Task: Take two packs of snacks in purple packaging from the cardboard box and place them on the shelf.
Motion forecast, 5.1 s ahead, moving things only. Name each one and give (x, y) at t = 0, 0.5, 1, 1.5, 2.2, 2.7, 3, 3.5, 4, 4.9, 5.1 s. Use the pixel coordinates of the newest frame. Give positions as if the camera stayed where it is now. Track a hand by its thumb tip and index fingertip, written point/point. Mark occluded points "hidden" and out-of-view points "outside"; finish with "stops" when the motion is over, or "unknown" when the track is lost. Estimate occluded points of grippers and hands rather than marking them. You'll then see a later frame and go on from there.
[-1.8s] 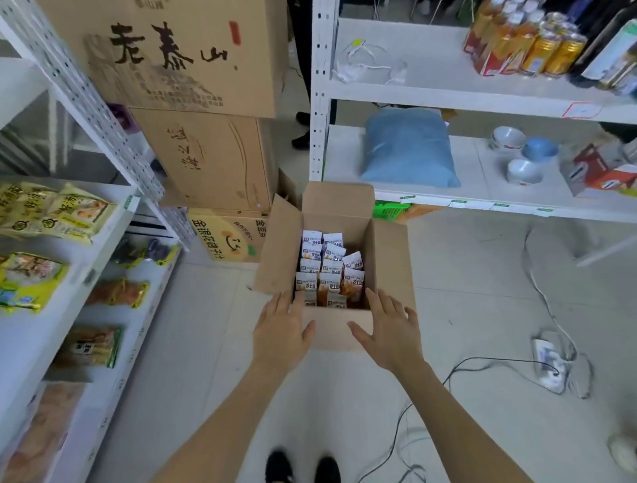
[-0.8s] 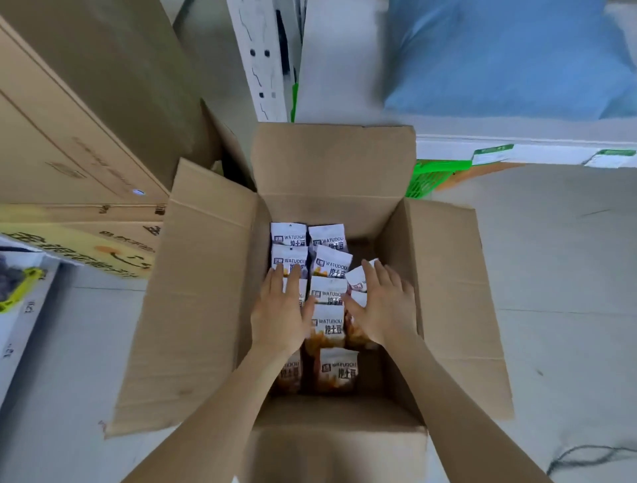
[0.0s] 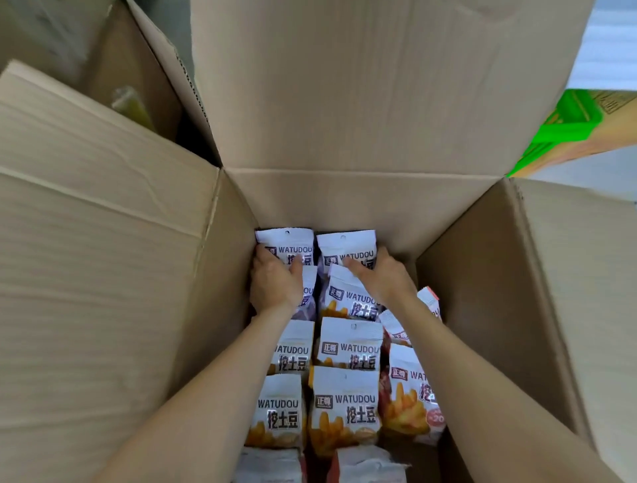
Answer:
purple Watudou snack pack: (287, 249) (294, 250) (304, 227) (226, 231) hidden hidden hidden hidden hidden hidden hidden
purple Watudou snack pack: (347, 250) (348, 249) (379, 236) (473, 259) hidden hidden hidden hidden hidden hidden hidden
left hand: (297, 253)/(262, 248) (304, 251)/(273, 252) (313, 222)/(272, 218) (272, 228)/(203, 194) unknown
right hand: (345, 255)/(366, 258) (347, 253)/(358, 250) (379, 231)/(389, 235) (456, 237)/(457, 253) unknown

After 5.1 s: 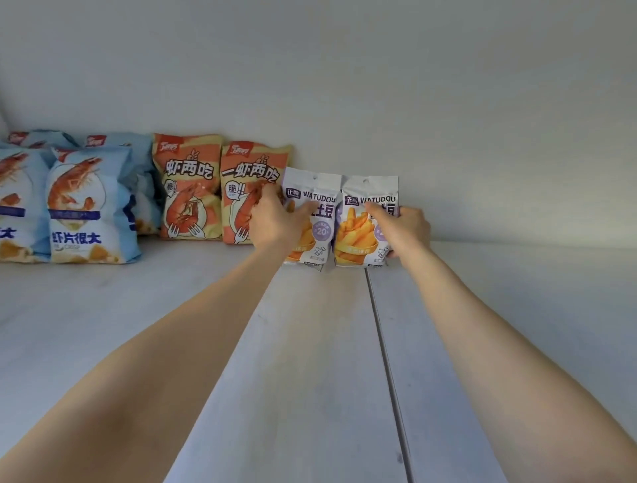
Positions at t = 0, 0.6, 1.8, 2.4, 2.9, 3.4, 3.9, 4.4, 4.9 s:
purple Watudou snack pack: (310, 217) (317, 212) (317, 206) (330, 203) (330, 203) hidden hidden hidden hidden
purple Watudou snack pack: (365, 221) (365, 216) (363, 212) (375, 212) (375, 212) hidden hidden hidden hidden
left hand: (316, 200)/(287, 198) (318, 194)/(299, 200) (325, 249)/(302, 211) (358, 321)/(333, 275) outside/(542, 451) unknown
right hand: (367, 201)/(376, 224) (356, 225)/(370, 214) (359, 243)/(389, 203) (406, 316)/(438, 266) outside unknown

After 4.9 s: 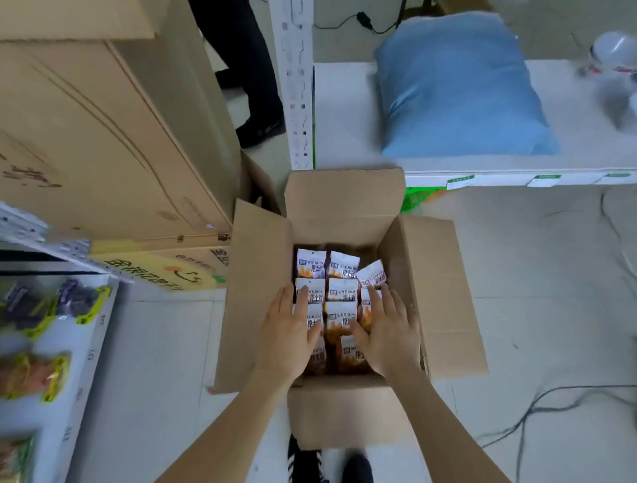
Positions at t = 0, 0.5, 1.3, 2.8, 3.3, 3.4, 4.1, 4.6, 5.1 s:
purple Watudou snack pack: (311, 264) (311, 264) (309, 260) (314, 269) (254, 357) (216, 423) hidden hidden hidden
purple Watudou snack pack: (343, 266) (343, 266) (340, 262) (368, 269) (363, 339) (354, 379) hidden hidden hidden
left hand: (320, 322)/(302, 293) (327, 276)/(313, 258) (317, 269)/(298, 259) (321, 277)/(293, 260) (275, 358)/(226, 336) (251, 415)/(188, 398) unknown
right hand: (350, 317)/(371, 294) (350, 276)/(362, 257) (337, 270)/(356, 258) (368, 285)/(387, 263) (366, 354)/(387, 312) (361, 393)/(378, 344) unknown

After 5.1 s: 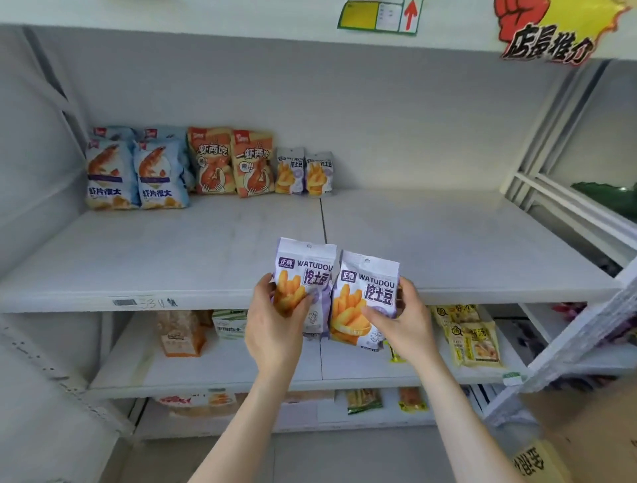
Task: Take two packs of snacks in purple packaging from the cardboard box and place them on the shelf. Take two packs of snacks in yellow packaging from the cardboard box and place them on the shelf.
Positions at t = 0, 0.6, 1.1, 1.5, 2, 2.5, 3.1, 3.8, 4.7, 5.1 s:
purple Watudou snack pack: (304, 285) (291, 205) (288, 187) (290, 186) (292, 185) (292, 183) (294, 187) (294, 187) (294, 187) hidden
purple Watudou snack pack: (363, 300) (334, 215) (322, 187) (321, 184) (322, 183) (323, 182) (323, 183) (323, 183) (323, 183) hidden
left hand: (314, 289)/(273, 274) (298, 207)/(270, 196) (294, 187)/(272, 182) (296, 185)/(275, 180) (300, 188)/(273, 174) (299, 200)/(281, 173) (288, 210)/(268, 193) (293, 254)/(277, 237) outside outside
right hand: (363, 311)/(382, 282) (334, 221)/(347, 202) (323, 188)/(332, 174) (323, 182)/(330, 168) (320, 184)/(336, 168) (313, 201)/(336, 174) (319, 211)/(336, 187) (331, 249)/(346, 229) outside outside

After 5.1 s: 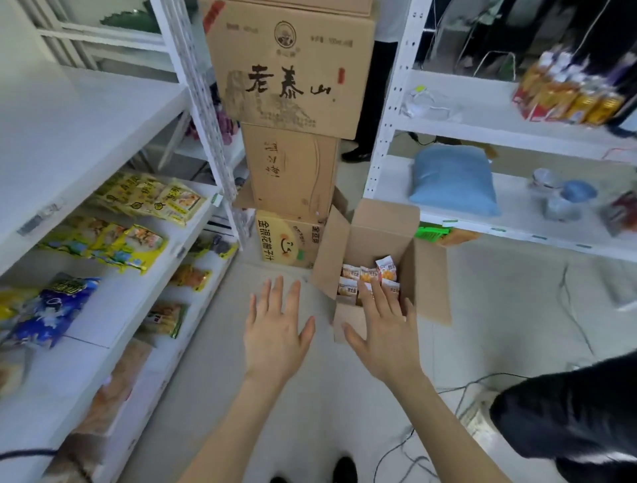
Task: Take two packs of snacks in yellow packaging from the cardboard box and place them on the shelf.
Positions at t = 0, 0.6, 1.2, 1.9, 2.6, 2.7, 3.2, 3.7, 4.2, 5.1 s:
yellow Watudou snack pack: (349, 272) (349, 272) (349, 272) (349, 272) (350, 276) (351, 275) (361, 259) (372, 239) (351, 228) (161, 283)
yellow Watudou snack pack: (369, 275) (369, 275) (369, 275) (369, 275) (369, 277) (370, 275) (382, 259) (398, 240) (386, 226) (218, 267)
left hand: (310, 318)/(290, 289) (374, 280)/(362, 257) (374, 261)/(368, 246) (359, 274)/(350, 265) (355, 279)/(342, 269) (355, 278)/(343, 269) (365, 262)/(352, 253) (377, 242)/(365, 232) (360, 232)/(339, 219) (172, 288)/(127, 273)
right hand: (346, 320)/(364, 288) (399, 288)/(411, 276) (388, 265)/(399, 256) (373, 278)/(382, 271) (369, 279)/(376, 279) (370, 278)/(377, 276) (381, 265)/(388, 261) (396, 246)/(406, 241) (383, 235)/(395, 224) (217, 276)/(227, 257)

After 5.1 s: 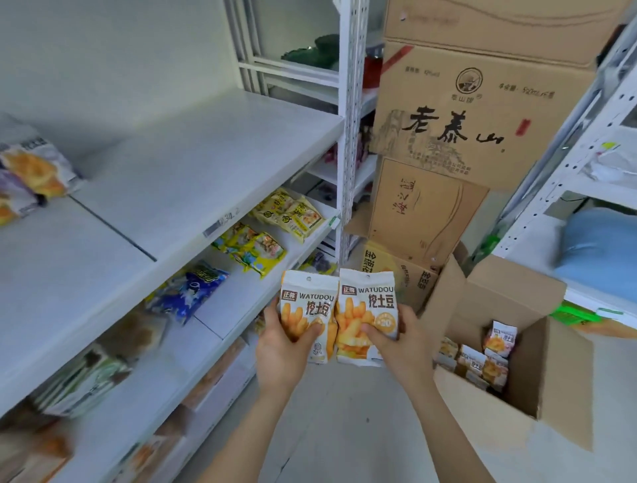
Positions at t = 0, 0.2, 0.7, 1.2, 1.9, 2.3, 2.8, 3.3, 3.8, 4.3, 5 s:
yellow Watudou snack pack: (308, 316) (273, 316) (197, 244) (154, 168) (103, 133) (88, 132) (75, 130) (78, 128) (80, 126) stops
yellow Watudou snack pack: (366, 317) (333, 313) (262, 224) (205, 139) (146, 111) (129, 111) (117, 113) (120, 114) (118, 108) (120, 101) (120, 101)
left hand: (318, 325)/(282, 297) (288, 321)/(242, 297) (215, 250)/(156, 239) (169, 170)/(111, 176) (117, 135)/(76, 134) (101, 131)/(66, 134) (87, 132)/(38, 129) (90, 129)/(36, 125) (111, 147)/(60, 131) (124, 148)/(72, 133) (194, 145)/(159, 144)
right hand: (363, 326)/(379, 309) (333, 322)/(345, 302) (265, 239)/(280, 222) (208, 158)/(216, 142) (146, 123)/(153, 106) (125, 117)/(127, 98) (113, 123)/(116, 107) (115, 122)/(119, 103) (132, 143)/(118, 110) (136, 138)/(125, 104) (214, 131)/(215, 110)

